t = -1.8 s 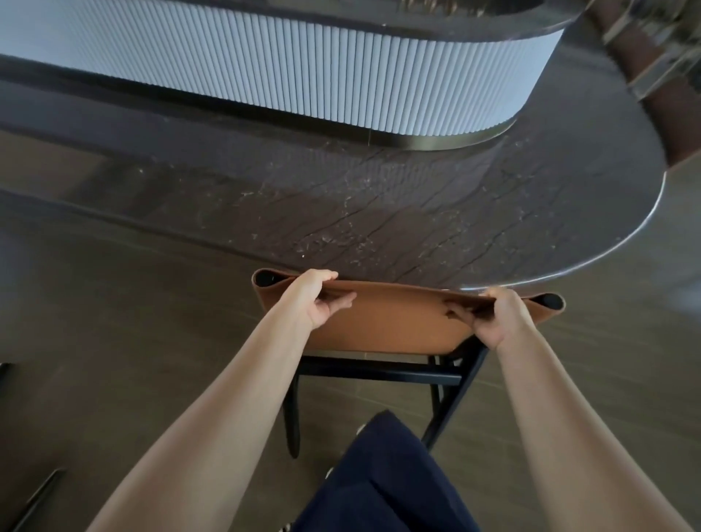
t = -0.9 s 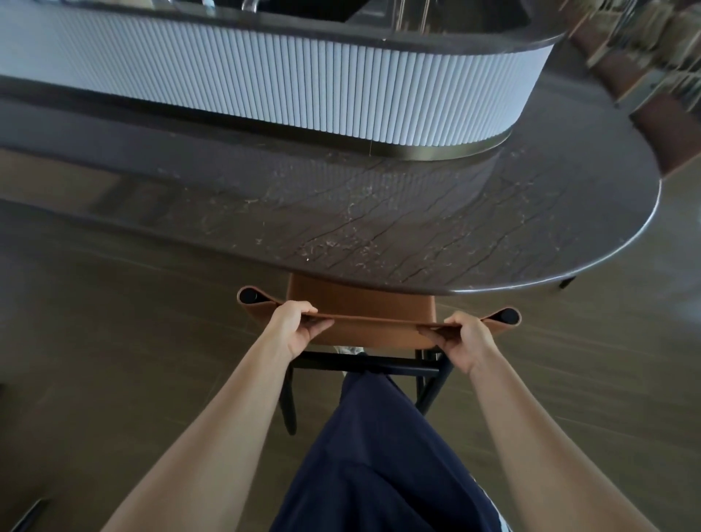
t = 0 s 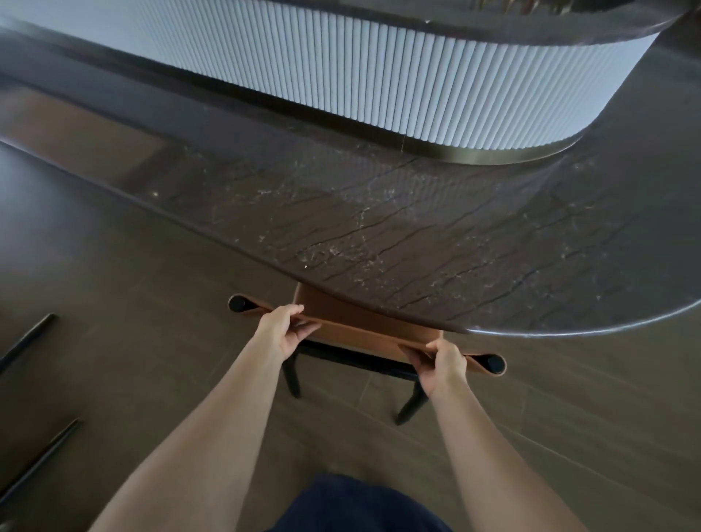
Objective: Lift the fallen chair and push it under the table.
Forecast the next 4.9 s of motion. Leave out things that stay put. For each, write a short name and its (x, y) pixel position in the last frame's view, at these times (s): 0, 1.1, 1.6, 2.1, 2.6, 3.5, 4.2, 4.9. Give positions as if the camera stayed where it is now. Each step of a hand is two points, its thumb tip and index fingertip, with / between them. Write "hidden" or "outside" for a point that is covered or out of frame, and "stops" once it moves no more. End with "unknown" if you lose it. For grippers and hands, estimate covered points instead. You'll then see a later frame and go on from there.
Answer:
tan leather chair with black frame: (364, 338) (267, 390) stops
left hand: (304, 311)/(303, 308) outside unknown
right hand: (423, 349)/(427, 339) outside unknown

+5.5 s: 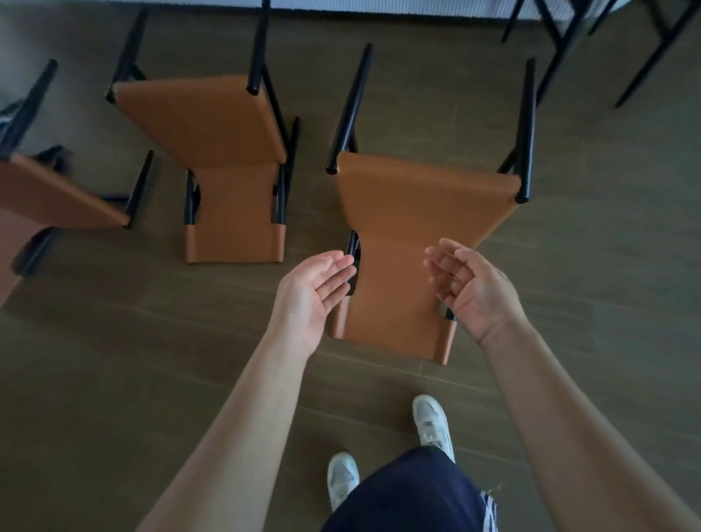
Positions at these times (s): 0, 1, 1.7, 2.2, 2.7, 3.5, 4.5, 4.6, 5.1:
tan leather chair with black frame: (414, 241) (414, 241) (406, 257) (406, 258) (403, 252) (421, 165) outside outside outside
left hand: (329, 261)/(343, 255) (384, 317)/(389, 315) (378, 329)/(386, 325) (376, 330)/(387, 325) (371, 329)/(385, 319) (394, 237)/(401, 215) (431, 45)/(434, 26) (431, 34)/(436, 16) outside
right hand: (454, 252)/(438, 244) (405, 345)/(399, 347) (399, 346)/(400, 348) (398, 348)/(396, 346) (401, 347)/(397, 346) (437, 235)/(436, 231) (479, 44)/(481, 38) (481, 38)/(482, 34) outside

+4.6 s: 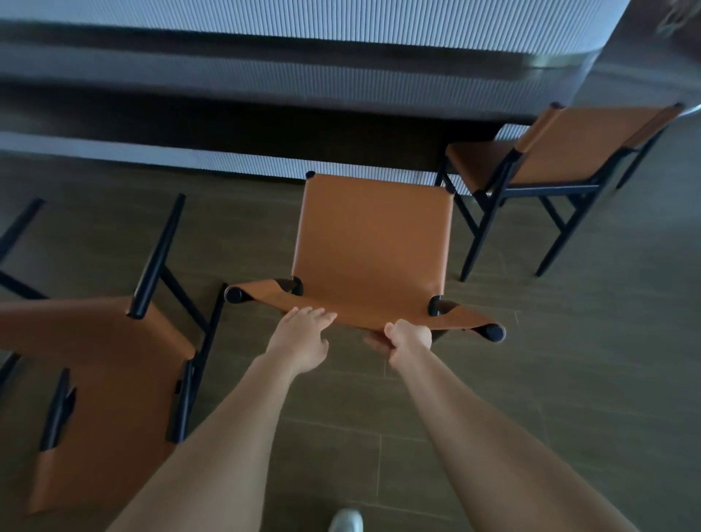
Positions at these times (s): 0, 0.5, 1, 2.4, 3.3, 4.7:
tan leather chair with black frame: (369, 269) (371, 216) (382, 199) (370, 171) (387, 156) (387, 94)
left hand: (327, 332)/(334, 304) (339, 266)/(345, 251) (338, 235)/(350, 221) (334, 180)/(345, 172) (340, 150)/(340, 162) (353, 60)/(355, 73)
right hand: (387, 333)/(388, 324) (392, 275)/(395, 267) (394, 241)/(396, 239) (404, 193)/(406, 202) (426, 160)/(426, 171) (433, 77)/(430, 95)

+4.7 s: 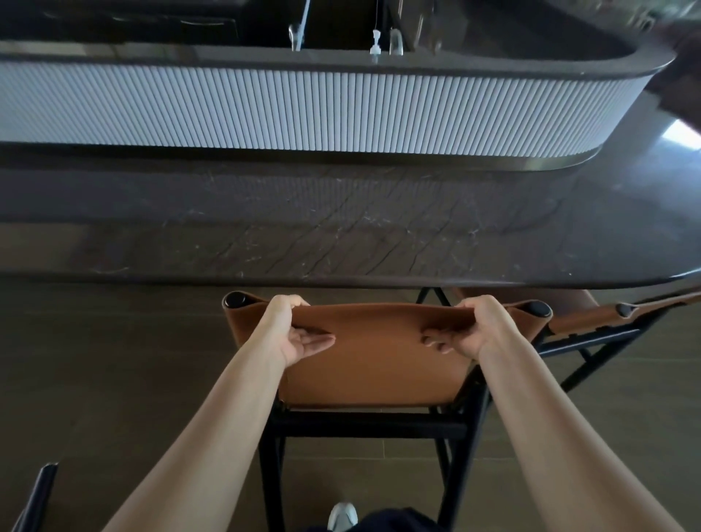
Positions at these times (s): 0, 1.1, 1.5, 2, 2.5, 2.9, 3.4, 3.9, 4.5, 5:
tan leather chair with black frame: (378, 367) (390, 300) (395, 302) (392, 317) (382, 322) (374, 317) (374, 319) (374, 319) (375, 334) (375, 334)
left hand: (313, 310)/(317, 312) (330, 247)/(335, 248) (343, 259)/(346, 261) (344, 272)/(344, 279) (337, 303)/(343, 308) (328, 301)/(336, 303) (327, 299)/(331, 301) (320, 284)/(316, 292) (310, 410)/(306, 385) outside
right hand: (450, 318)/(444, 327) (451, 253)/(451, 248) (456, 266)/(457, 258) (460, 282)/(462, 272) (449, 307)/(450, 296) (429, 309)/(428, 300) (425, 304)/(426, 297) (431, 297)/(427, 297) (462, 335)/(440, 324) (403, 506)/(369, 514)

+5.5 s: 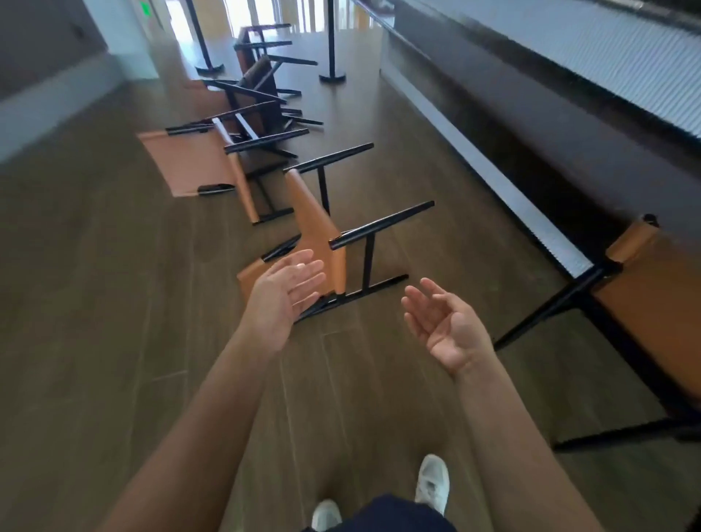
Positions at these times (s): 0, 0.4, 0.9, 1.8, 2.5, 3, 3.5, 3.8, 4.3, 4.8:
tan leather chair with black frame: (315, 241) (315, 241) (315, 241) (315, 241) (315, 241) (315, 241) (315, 241) (315, 241) (305, 264) (294, 259)
left hand: (305, 269)/(315, 254) (188, 270)/(197, 255) (126, 213)/(136, 199) (74, 167)/(86, 162) (186, 177)/(194, 176) (205, 211)/(211, 211) (229, 261)/(232, 263) (242, 280)/(242, 284) (248, 283)/(249, 285) (244, 281)/(243, 282)
right hand: (431, 300)/(418, 284) (326, 273)/(312, 261) (253, 203)/(241, 197) (170, 196)/(164, 186) (226, 197)/(223, 190) (231, 226)/(232, 219) (250, 264)/(249, 260) (262, 278)/(259, 273) (258, 278)/(257, 274) (240, 286)/(247, 276)

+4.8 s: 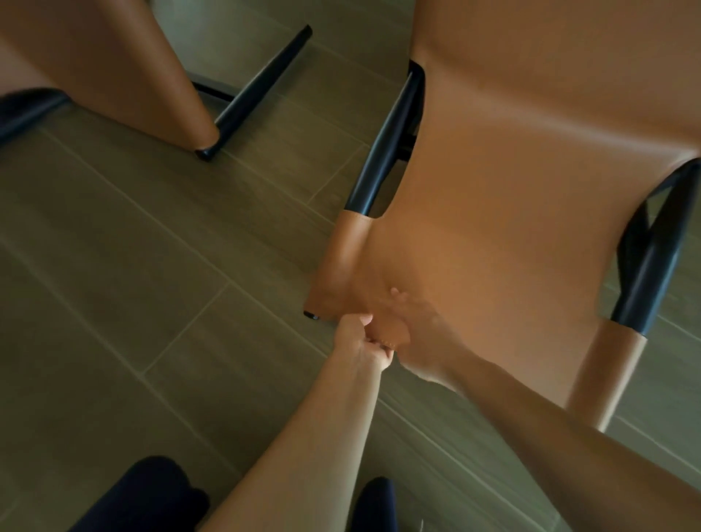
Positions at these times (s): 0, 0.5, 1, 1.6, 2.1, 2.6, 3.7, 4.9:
tan leather chair with black frame: (542, 137) outside hidden hidden hidden hidden hidden hidden
left hand: (383, 314)/(385, 315) (448, 300)/(449, 289) unknown
right hand: (394, 336)/(376, 292) (517, 389)/(450, 249) unknown

